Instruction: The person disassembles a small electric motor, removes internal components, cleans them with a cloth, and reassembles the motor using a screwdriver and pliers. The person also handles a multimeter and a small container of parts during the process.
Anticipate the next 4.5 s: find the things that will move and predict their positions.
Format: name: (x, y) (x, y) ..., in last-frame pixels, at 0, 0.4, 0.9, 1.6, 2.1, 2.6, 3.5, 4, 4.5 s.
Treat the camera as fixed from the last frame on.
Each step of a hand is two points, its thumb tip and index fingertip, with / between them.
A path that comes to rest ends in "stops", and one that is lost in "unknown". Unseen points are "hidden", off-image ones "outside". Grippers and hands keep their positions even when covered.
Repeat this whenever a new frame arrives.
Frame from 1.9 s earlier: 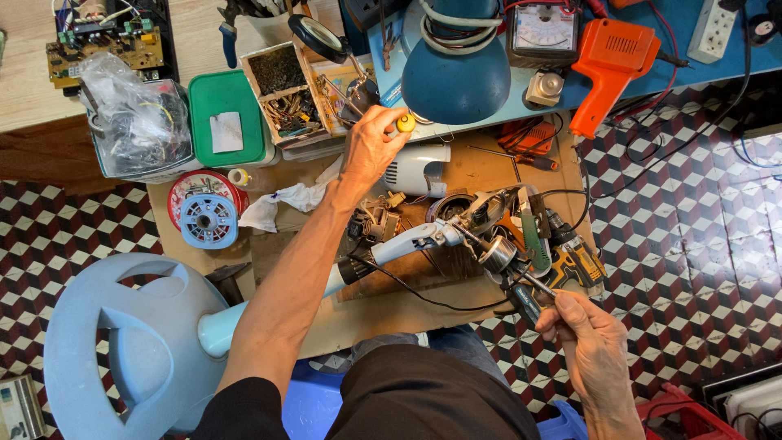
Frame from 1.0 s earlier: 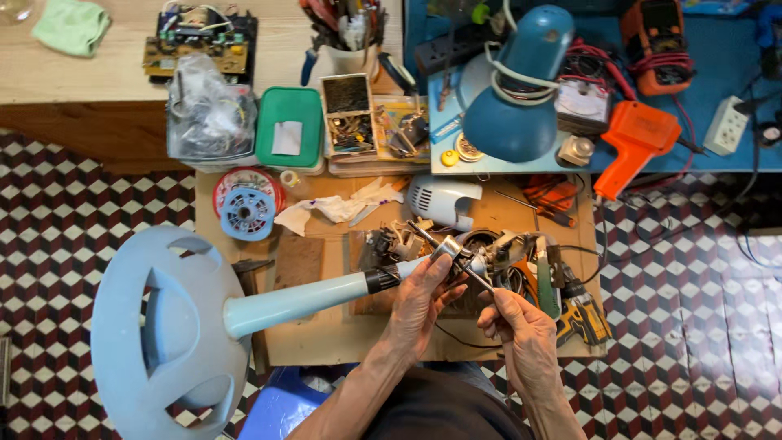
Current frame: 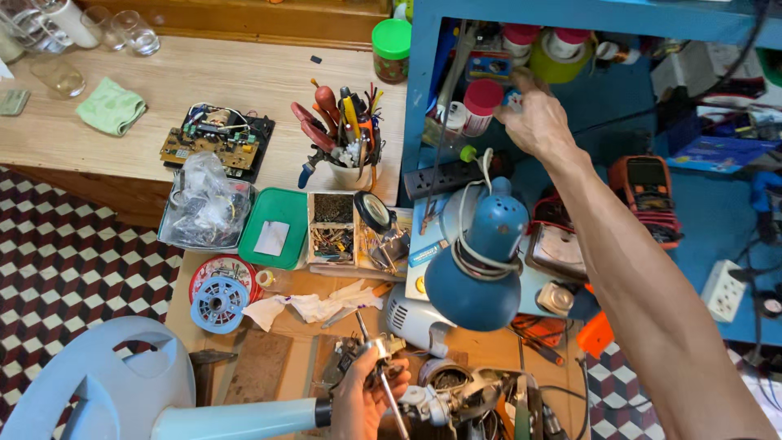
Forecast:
metal motor rotor with shaft: (378, 358) (371, 361) outside (379, 401) (389, 387) stops
white and red plastic parts jar: (478, 115) (472, 115) (485, 229) outside outside outside outside outside outside
red jar lid: (484, 95) (473, 95) (501, 220) outside outside outside (453, 405) (447, 400) (447, 400)
left hand: (368, 351)/(383, 353) (371, 351)/(370, 356) outside (373, 425)/(370, 400) outside outside outside outside outside
right hand: (496, 109)/(517, 72) (465, 107)/(477, 70) unknown

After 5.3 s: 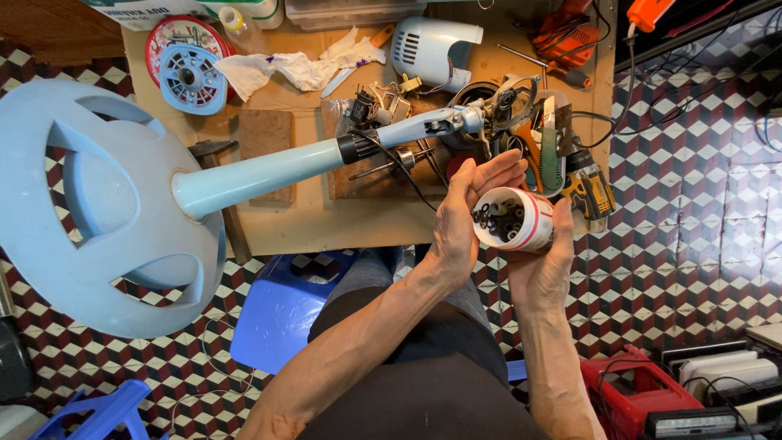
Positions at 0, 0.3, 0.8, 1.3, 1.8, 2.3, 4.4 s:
white and red plastic parts jar: (514, 220) (498, 220) (490, 216) (475, 213) (482, 202) (496, 207) hidden
tiny dark washer: hidden hidden hidden (450, 214) (452, 181) (437, 178) (483, 62)
left hand: (465, 161)/(514, 159) (441, 149)/(493, 150) (457, 195)/(462, 182) (451, 201)/(444, 192) (443, 182)/(447, 174) (425, 183)/(432, 170) (487, 68)/(466, 45)
right hand: (571, 208)/(529, 198) (554, 209)/(516, 194) (543, 196)/(501, 185) (524, 190)/(486, 183) (529, 186)/(487, 181) (538, 189)/(492, 183) outside

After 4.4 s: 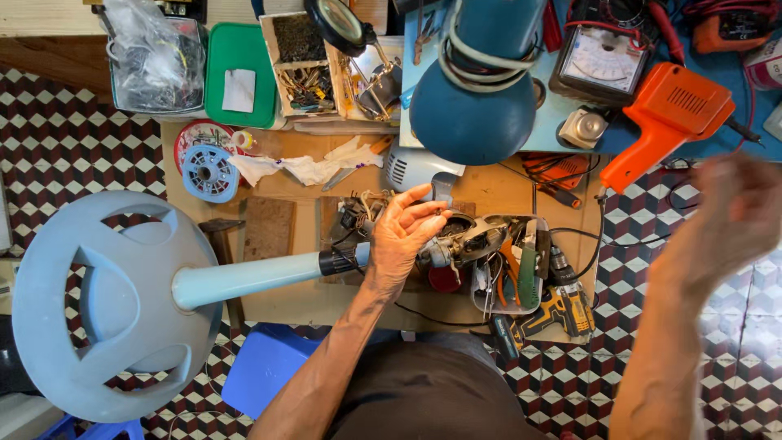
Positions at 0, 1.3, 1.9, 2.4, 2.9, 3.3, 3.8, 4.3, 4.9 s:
metal motor rotor with shaft: (385, 269) (385, 269) (385, 269) (385, 269) (385, 269) (385, 269) (385, 269) (393, 262) (367, 286)
tiny dark washer: (439, 211) (422, 237) (409, 243) (402, 262) (379, 283) (405, 330) (374, 335) (414, 341) (398, 349)
left hand: (439, 222)/(428, 189) (414, 250)/(416, 239) (400, 253)/(403, 242) (392, 271)/(398, 258) (366, 290)/(372, 278) (313, 318)/(317, 309) (364, 338)/(374, 314) (370, 281)/(362, 276) (347, 301)/(349, 295)
right hand: (665, 196)/(657, 198) (430, 243)/(421, 235) (419, 246)/(412, 237) (409, 269)/(405, 262) (391, 289)/(382, 284) (411, 327)/(403, 339) (380, 339)/(378, 331) (418, 346)/(415, 341) (403, 355)/(404, 341)

